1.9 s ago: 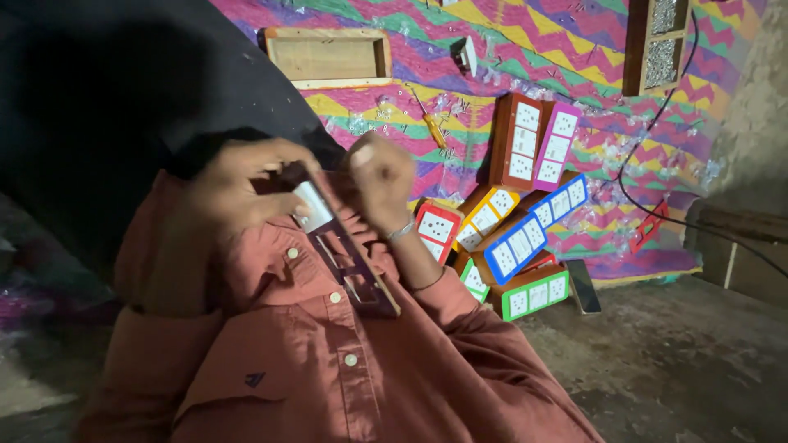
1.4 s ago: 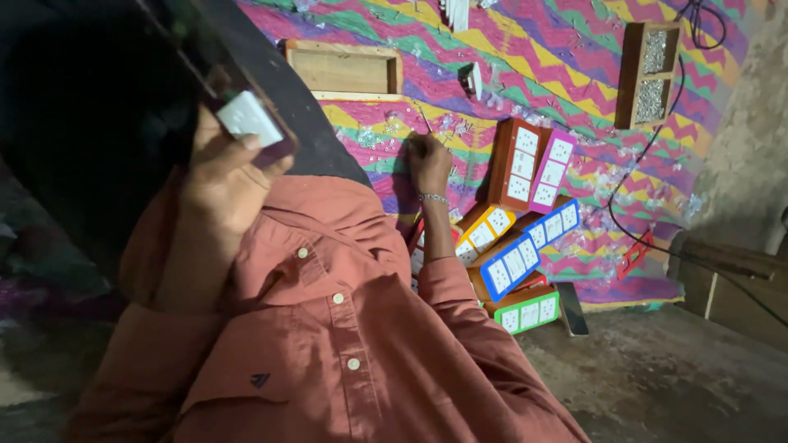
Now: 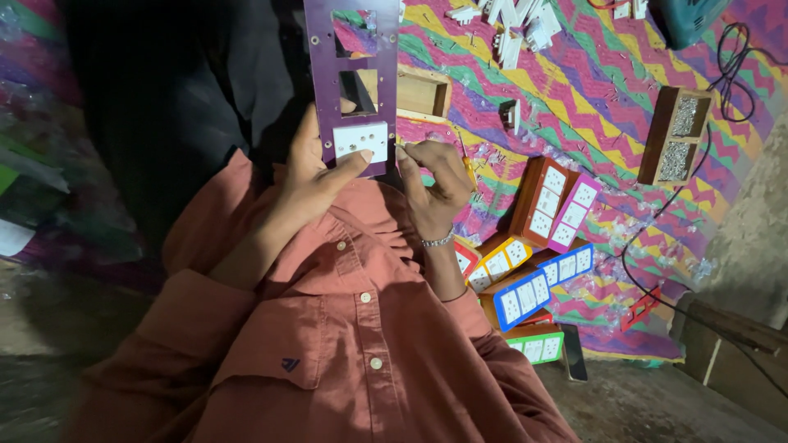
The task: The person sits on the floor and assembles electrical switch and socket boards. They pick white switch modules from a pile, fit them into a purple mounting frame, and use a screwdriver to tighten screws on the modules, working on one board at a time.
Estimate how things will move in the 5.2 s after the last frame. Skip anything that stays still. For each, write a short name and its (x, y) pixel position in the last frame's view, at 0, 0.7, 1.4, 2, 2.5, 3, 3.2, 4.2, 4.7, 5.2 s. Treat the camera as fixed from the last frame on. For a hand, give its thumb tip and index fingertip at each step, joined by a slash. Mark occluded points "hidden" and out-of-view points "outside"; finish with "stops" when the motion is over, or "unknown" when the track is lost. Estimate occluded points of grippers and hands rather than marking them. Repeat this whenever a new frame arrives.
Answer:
purple mounting frame with white socket: (353, 80) (358, 85) (356, 100) (334, 123) (305, 82) (320, 84) (325, 81) (343, 86) stops
left hand: (368, 153)/(353, 107) (367, 159)/(356, 114) (369, 164)/(353, 124) (337, 181)/(332, 104) (301, 168)/(342, 87) (311, 145)/(344, 82) (319, 142)/(344, 81) (337, 153)/(345, 83) stops
right hand: (404, 153)/(410, 148) (392, 157)/(398, 146) (377, 162)/(383, 161) (426, 170)/(422, 163) (419, 158)/(423, 159) (421, 149)/(424, 151) (410, 141)/(407, 136) (357, 155)/(359, 147) (361, 151)/(360, 142) (360, 161)/(359, 144)

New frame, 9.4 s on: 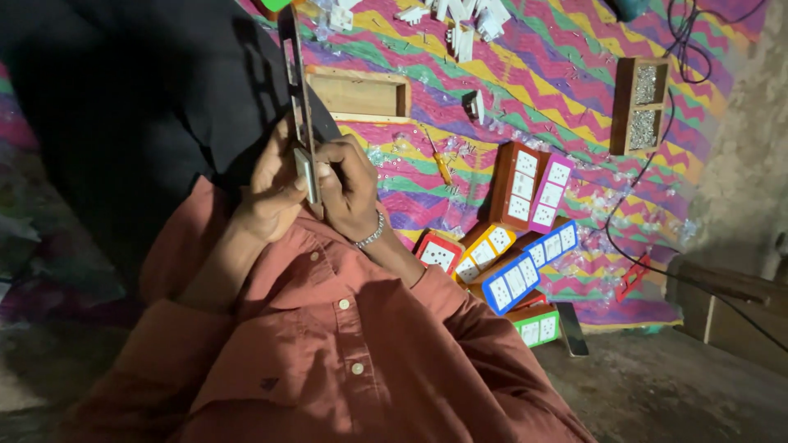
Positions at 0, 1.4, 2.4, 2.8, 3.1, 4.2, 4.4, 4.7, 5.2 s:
purple mounting frame with white socket: (300, 113) (349, 178) (352, 183) (356, 177) (342, 159) (308, 140) (310, 140) (317, 139) (321, 132)
white switch module: hidden (438, 43) (354, 182) (353, 176) (325, 170) (289, 149) (294, 151) (302, 148) (309, 142)
left hand: (303, 179)/(301, 110) (331, 217)/(323, 142) (337, 219)/(333, 146) (337, 220)/(330, 146) (327, 208)/(281, 138) (292, 184)/(266, 144) (296, 175)/(268, 141) (302, 171)/(275, 139) (313, 165)/(282, 129)
right hand: (321, 165)/(317, 154) (434, 40)/(447, 30) (356, 165)/(354, 155) (397, 143)/(400, 139) (455, 153)/(450, 158) (460, 156)/(467, 151) (458, 155)/(463, 149) (465, 150)/(470, 151) (465, 130)/(466, 121)

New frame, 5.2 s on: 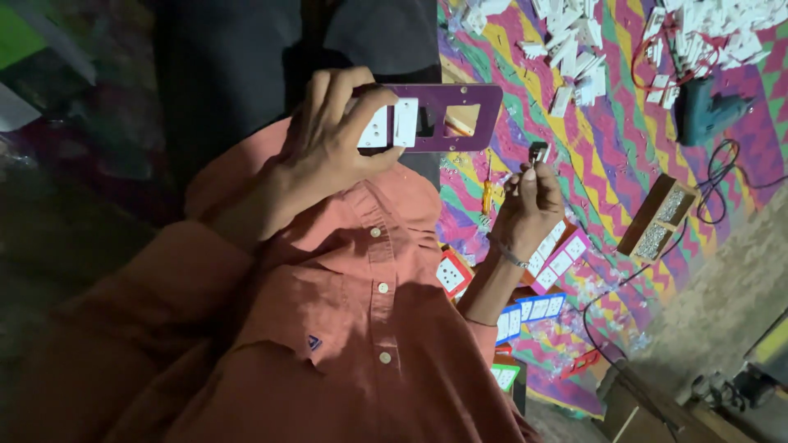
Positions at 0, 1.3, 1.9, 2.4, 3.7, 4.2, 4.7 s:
purple mounting frame with white socket: (422, 118) (423, 114) (421, 115) (422, 115) (422, 140) (423, 139) (418, 109)
white switch module: (405, 122) (408, 123) (408, 127) (410, 129) (412, 138) (414, 139) (405, 110)
left hand: (394, 144)/(391, 98) (399, 141)/(395, 102) (403, 135)/(398, 108) (403, 139)/(399, 115) (389, 144)/(398, 137) (399, 149)/(404, 145) (384, 147)/(395, 94)
right hand: (530, 176)/(535, 169) (405, 118)/(459, 78) (405, 119)/(459, 90) (410, 123)/(462, 101) (407, 150)/(467, 140) (416, 142)/(469, 138) (511, 149)/(511, 143)

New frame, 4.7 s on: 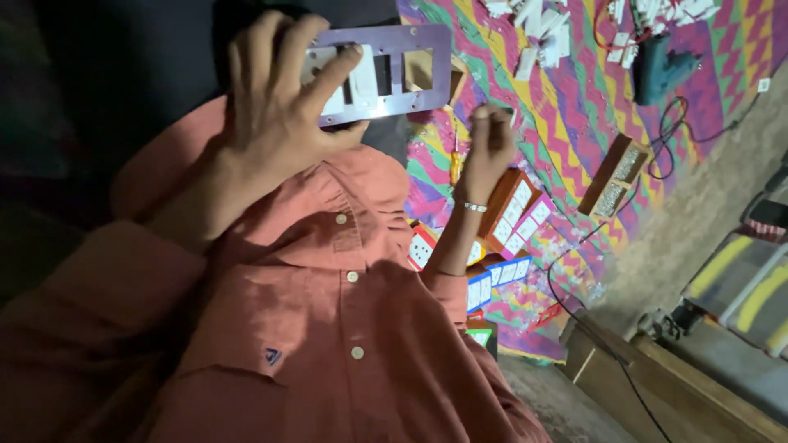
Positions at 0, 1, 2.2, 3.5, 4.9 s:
purple mounting frame with white socket: (377, 74) (364, 52) (379, 54) (386, 72) (376, 58)
white switch module: (362, 75) (357, 65) (371, 77) (376, 91) (368, 78)
left hand: (342, 119)/(349, 57) (305, 49)/(382, 71) (327, 57)/(390, 78) (330, 65)/(393, 86) (321, 55)/(389, 73)
right hand: (477, 114)/(477, 108) (409, 142)/(416, 140) (481, 107)/(469, 109) (423, 106)/(421, 110) (458, 123)/(459, 104)

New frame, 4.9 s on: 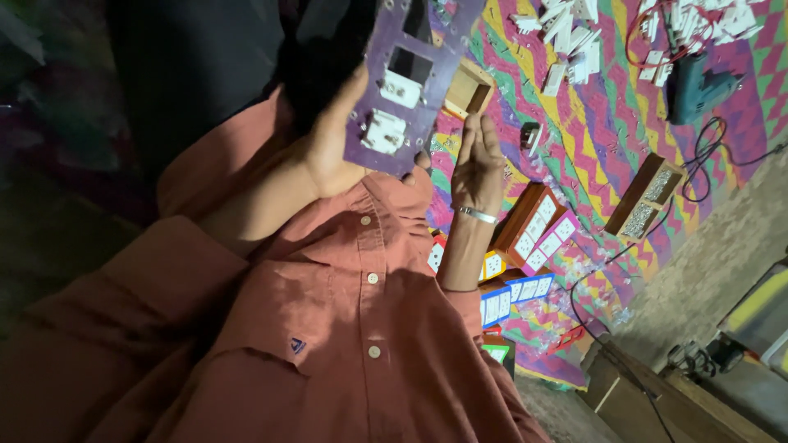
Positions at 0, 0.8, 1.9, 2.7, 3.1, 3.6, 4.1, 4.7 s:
purple mounting frame with white socket: (409, 71) (427, 78) (432, 84) (431, 82) (424, 78) (425, 80) (399, 85) (399, 93)
white switch module: (400, 90) (413, 103) (418, 107) (416, 106) (412, 102) (412, 106) (393, 100) (391, 110)
left hand: (358, 67)/(420, 86) (380, 96)/(424, 112) (381, 91)/(422, 107) (378, 87)/(425, 101) (372, 84)/(417, 86) (369, 88)/(412, 87) (346, 86)/(398, 83) (343, 90)/(394, 91)
right hand: (485, 137)/(486, 118) (489, 145)/(489, 145) (433, 125)/(439, 118) (427, 119)/(443, 121) (443, 148)/(441, 127) (460, 157)/(441, 117) (422, 155)/(419, 103) (427, 162)/(413, 106)

